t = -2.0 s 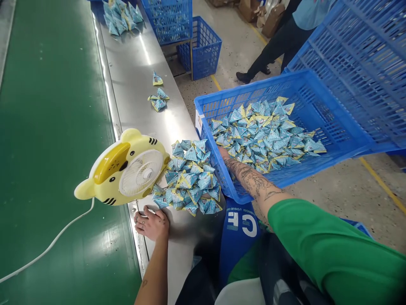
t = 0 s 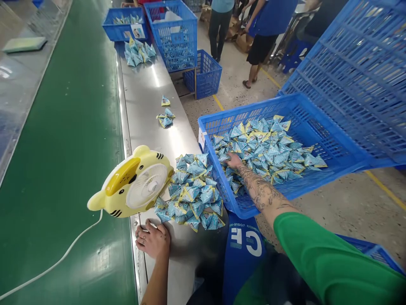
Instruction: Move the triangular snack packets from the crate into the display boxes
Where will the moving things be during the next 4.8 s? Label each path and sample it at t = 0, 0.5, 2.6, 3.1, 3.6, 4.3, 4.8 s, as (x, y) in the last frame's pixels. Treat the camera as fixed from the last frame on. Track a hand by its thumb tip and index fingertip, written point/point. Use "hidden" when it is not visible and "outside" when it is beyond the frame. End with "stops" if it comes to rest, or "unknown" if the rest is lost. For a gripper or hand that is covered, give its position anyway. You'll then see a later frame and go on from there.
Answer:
blue and yellow triangular snack packet: hidden hidden (206, 143) (206, 174) stops
right hand: (223, 156)/(224, 153) (224, 141)/(225, 145) (215, 141)/(216, 137) unknown

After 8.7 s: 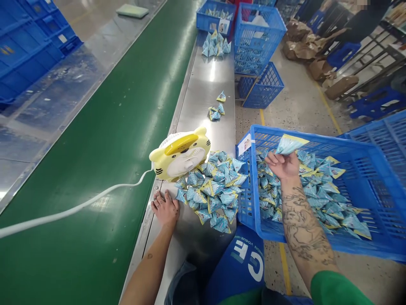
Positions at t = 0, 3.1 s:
right hand: (289, 146)/(283, 158) (269, 152)/(267, 156)

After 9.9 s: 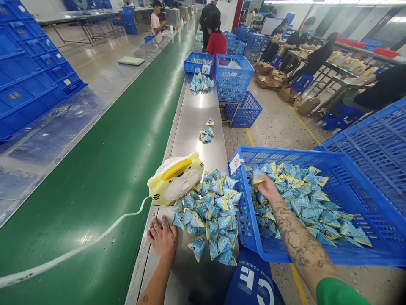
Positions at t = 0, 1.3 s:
right hand: (263, 171)/(262, 170) (239, 185)/(240, 188)

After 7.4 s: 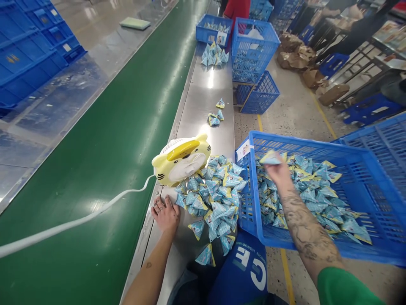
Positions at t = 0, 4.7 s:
right hand: (275, 149)/(267, 150) (252, 182)/(258, 182)

